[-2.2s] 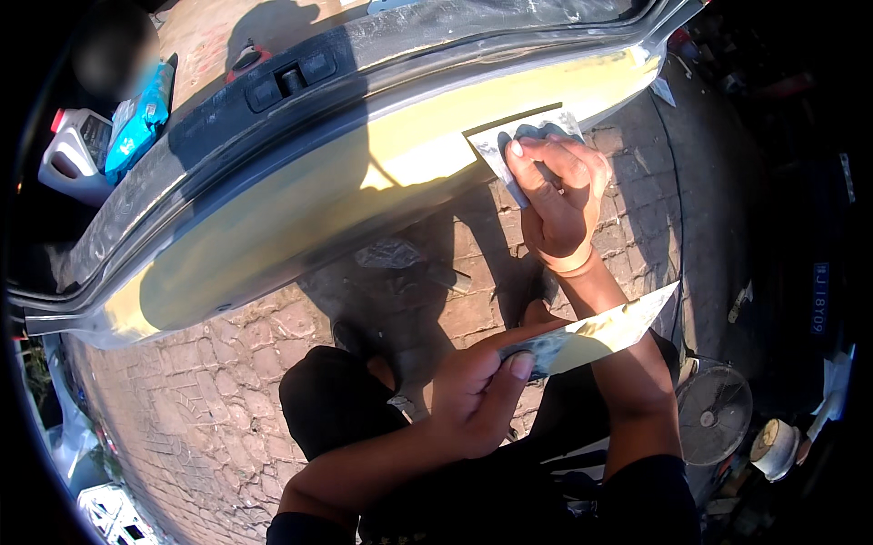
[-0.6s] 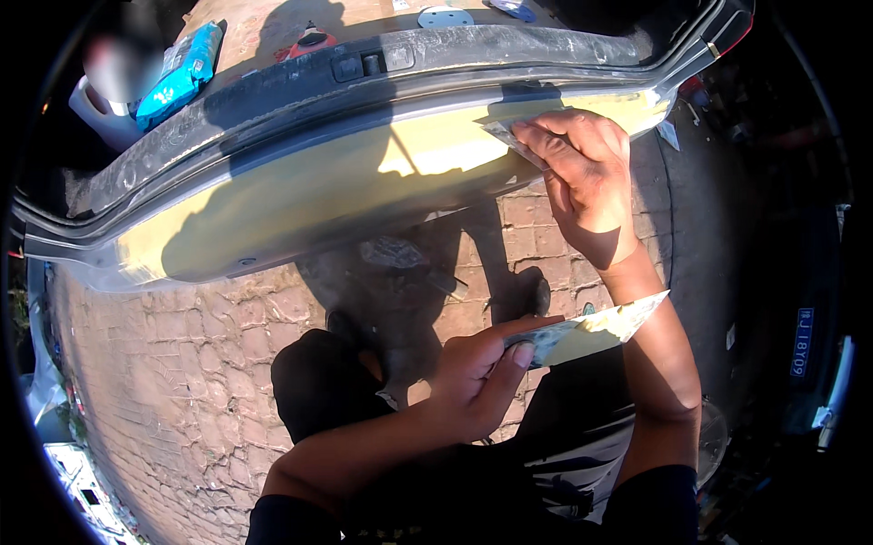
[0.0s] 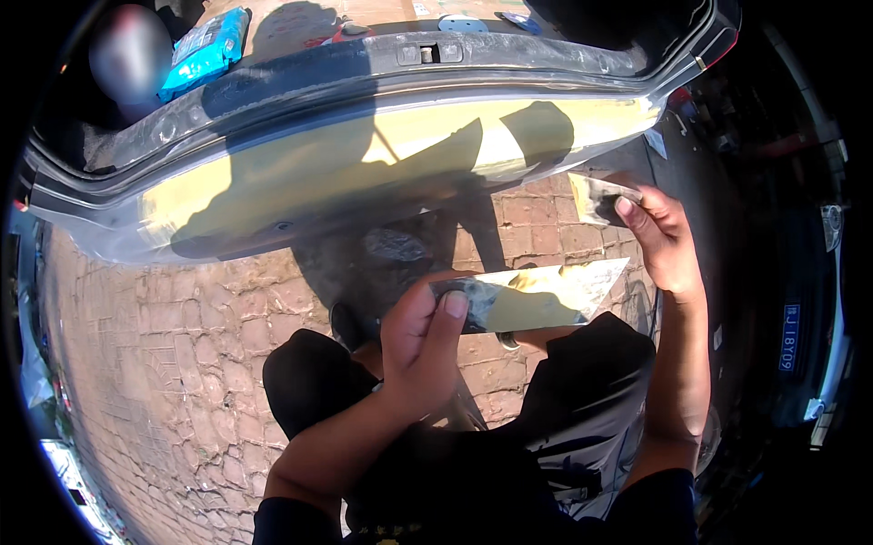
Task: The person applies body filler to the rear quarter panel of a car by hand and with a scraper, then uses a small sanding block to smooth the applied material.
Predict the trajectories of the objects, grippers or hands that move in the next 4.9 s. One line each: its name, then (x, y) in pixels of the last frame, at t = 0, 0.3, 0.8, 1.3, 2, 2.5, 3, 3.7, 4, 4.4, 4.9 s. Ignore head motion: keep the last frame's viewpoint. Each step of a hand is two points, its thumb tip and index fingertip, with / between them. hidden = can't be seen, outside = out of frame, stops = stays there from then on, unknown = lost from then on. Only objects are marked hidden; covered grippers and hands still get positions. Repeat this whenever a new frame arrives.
small metal filler scraper: (600, 200) (507, 126) (456, 151) (403, 252) (622, 268) (655, 207) (573, 231) (499, 209) (456, 170) (457, 168) (465, 163)
long putty blade with yellow filler: (529, 298) (546, 311) (568, 331) (584, 341) (538, 284) (550, 240) (540, 231) (603, 305) (611, 318) (608, 318) (602, 312)
left hand: (452, 299)/(473, 280) (481, 311)/(506, 291) (504, 333)/(532, 308) (515, 342)/(538, 314) (486, 267)/(502, 266) (510, 232)/(522, 237) (515, 236)/(527, 230) (555, 323)/(569, 291) (565, 343)/(587, 303) (560, 343)/(583, 306) (559, 338)/(579, 298)
right hand: (617, 203)/(599, 189) (544, 148)/(517, 123) (496, 172)/(466, 144) (451, 260)/(423, 238) (642, 273)/(629, 261) (669, 212)/(664, 198) (567, 256)/(568, 233) (502, 232)/(494, 212) (462, 191)/(445, 173) (459, 189)/(442, 173) (467, 188)/(451, 170)

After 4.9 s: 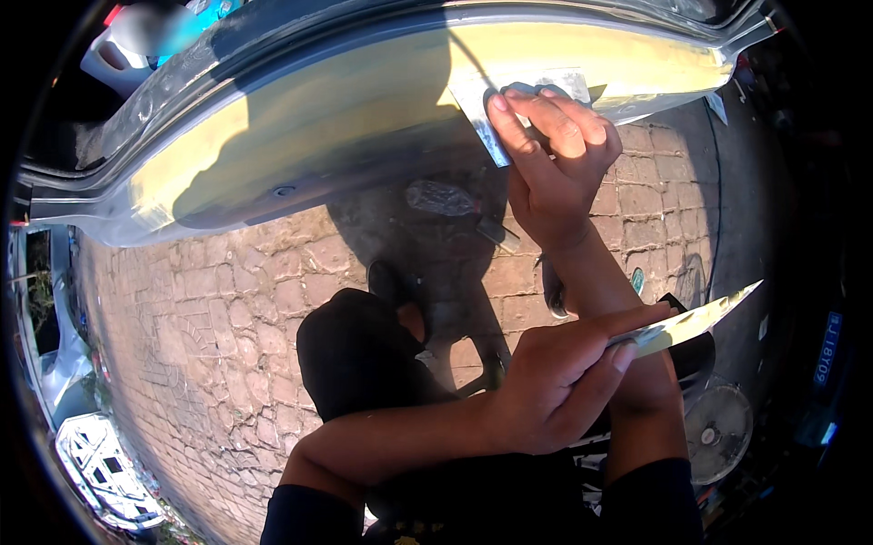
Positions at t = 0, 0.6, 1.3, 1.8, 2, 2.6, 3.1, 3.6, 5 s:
small metal filler scraper: (510, 104) (534, 121) (586, 111) (610, 93) (607, 113) (647, 102) (641, 84) (654, 93) (667, 107)
long putty blade with yellow filler: (682, 324) (687, 305) (689, 296) (684, 292) (683, 283) (694, 280) (694, 277) (692, 275) (678, 265)
left hand: (624, 351)/(655, 299) (631, 330)/(655, 286) (634, 316)/(650, 286) (635, 304)/(651, 277) (638, 297)/(652, 273) (657, 287)/(665, 267) (655, 285)/(666, 266) (657, 280)/(667, 261) (644, 268)/(647, 252)
right hand: (514, 135)/(493, 111) (531, 141)/(515, 123) (592, 140)/(577, 114) (606, 118)/(604, 99) (600, 133)/(598, 115) (640, 122)/(645, 105) (646, 116)/(645, 88) (655, 120)/(652, 93) (660, 126)/(661, 105)

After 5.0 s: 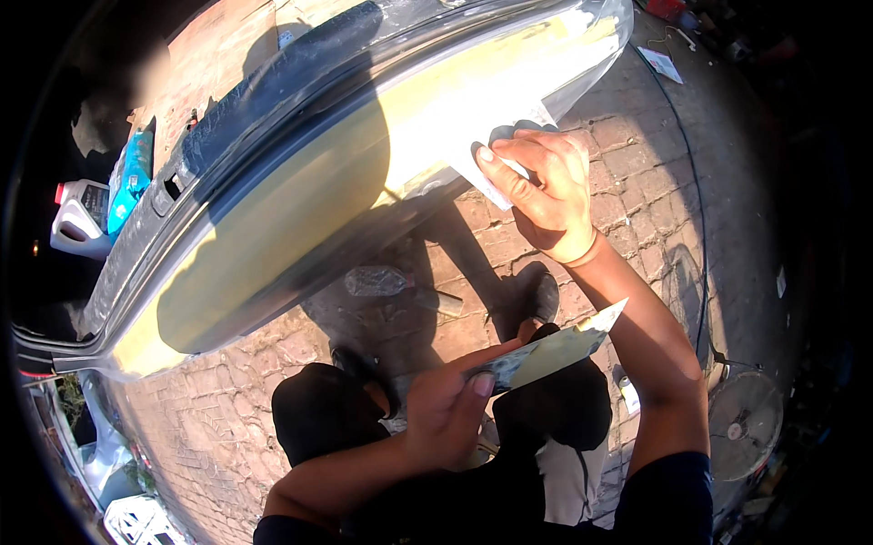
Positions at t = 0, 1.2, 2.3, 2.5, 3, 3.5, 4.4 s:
small metal filler scraper: (496, 147) (505, 137) (505, 70) (349, 285) (578, 95) (223, 359) (287, 336)
long putty blade with yellow filler: (548, 354) (521, 360) (431, 431) (412, 473) (432, 473) outside (379, 508)
left hand: (482, 377)/(504, 346) (455, 382)/(479, 341) (361, 419)/(385, 401) (340, 451)/(369, 439) (357, 448)/(386, 437) (332, 509)/(359, 494) (319, 480)/(339, 466)
right hand: (502, 174)/(475, 157) (549, 153)/(514, 124) (540, 93)/(518, 69) (412, 323)/(385, 299) (583, 100)/(574, 96) (261, 353)/(225, 342) (304, 323)/(267, 311)

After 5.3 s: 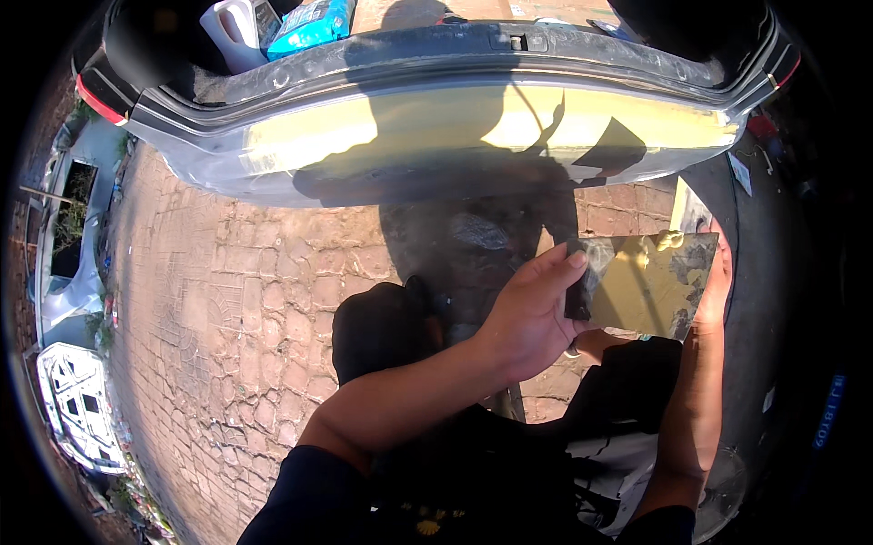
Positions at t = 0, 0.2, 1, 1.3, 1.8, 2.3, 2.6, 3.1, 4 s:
small metal filler scraper: (690, 211) (700, 133) (699, 311) (676, 315) (615, 267) (611, 198) (618, 167) (470, 169) (595, 165)
long putty blade with yellow filler: (644, 283) (656, 331) (618, 319) (589, 265) (596, 261) (631, 306) (634, 313) (631, 317) (629, 310)
left hand: (573, 256)/(601, 250) (595, 283)/(618, 286) (589, 299)/(588, 309) (556, 259)/(569, 268) (574, 258)/(578, 278) (579, 312)/(595, 288) (586, 322)/(603, 294) (572, 329)/(590, 301) (574, 326)/(604, 291)
right hand: (703, 230)/(690, 208) (719, 145)/(712, 121) (716, 327)/(710, 293) (692, 317)/(694, 300) (615, 296)/(618, 271) (621, 209)/(620, 191) (619, 174)/(627, 161) (471, 193)/(474, 170) (582, 169)/(598, 154)

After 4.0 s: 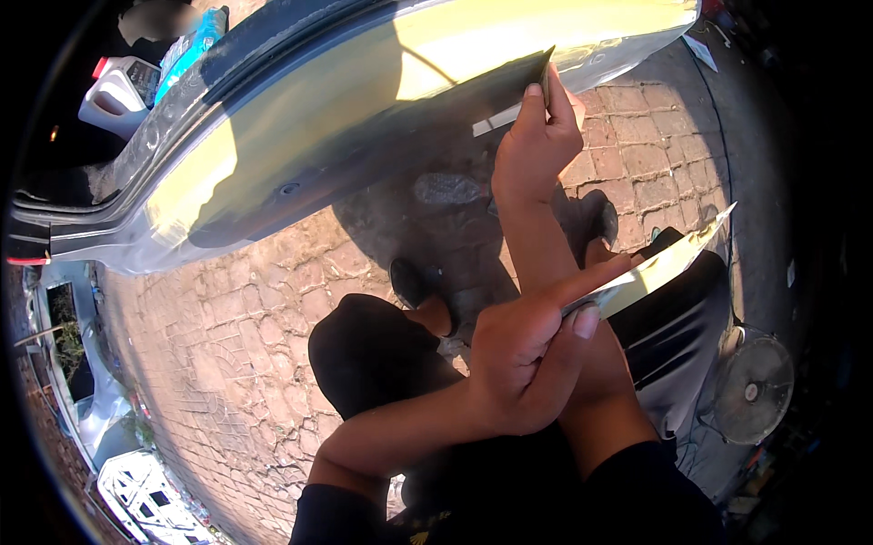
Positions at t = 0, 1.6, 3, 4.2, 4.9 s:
small metal filler scraper: (547, 79) (383, 141) (368, 149) (670, 176) (516, 79)
long putty blade with yellow filler: (652, 272) (592, 297) (586, 296) (539, 228) (602, 266)
left hand: (584, 311)/(612, 253) (535, 336)/(555, 271) (517, 340)/(542, 273) (458, 227)/(480, 199) (531, 256)/(553, 238)
right hand: (534, 88)/(547, 65) (373, 161)/(387, 124) (359, 174)/(373, 137) (679, 178)/(660, 149) (503, 113)/(514, 73)

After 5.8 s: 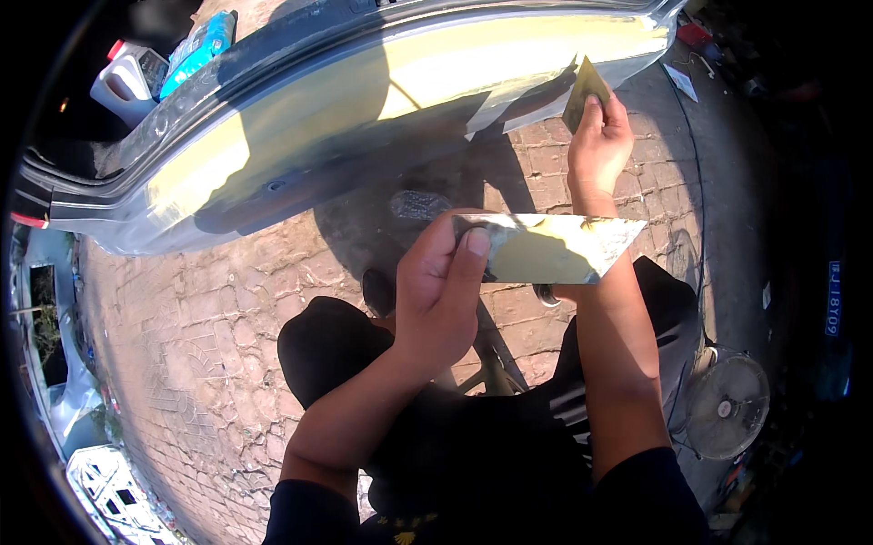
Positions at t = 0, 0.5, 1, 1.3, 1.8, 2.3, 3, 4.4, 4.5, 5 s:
small metal filler scraper: (585, 93) (489, 134) (515, 98) (394, 176) (575, 137) (353, 227) (658, 235) (614, 96) (598, 88) (591, 87)
long putty blade with yellow filler: (546, 248) (558, 270) (571, 286) (545, 262) (528, 235) (561, 235) (553, 202) (570, 196) (564, 198) (558, 204)
left hand: (475, 235)/(501, 222) (476, 260)/(502, 244) (493, 271)/(520, 260) (460, 253)/(484, 234) (454, 226)/(479, 210) (497, 230)/(510, 227) (504, 202)/(519, 209) (554, 190)/(553, 200) (549, 192)/(545, 204) (542, 198)/(542, 212)
right hand: (591, 100)/(593, 83) (496, 154)/(489, 137) (510, 119)/(511, 94) (424, 189)/(417, 166) (597, 139)/(586, 130) (398, 233)/(389, 212) (675, 242)/(669, 231) (609, 118)/(610, 100) (592, 110)/(594, 94) (581, 109)/(583, 92)

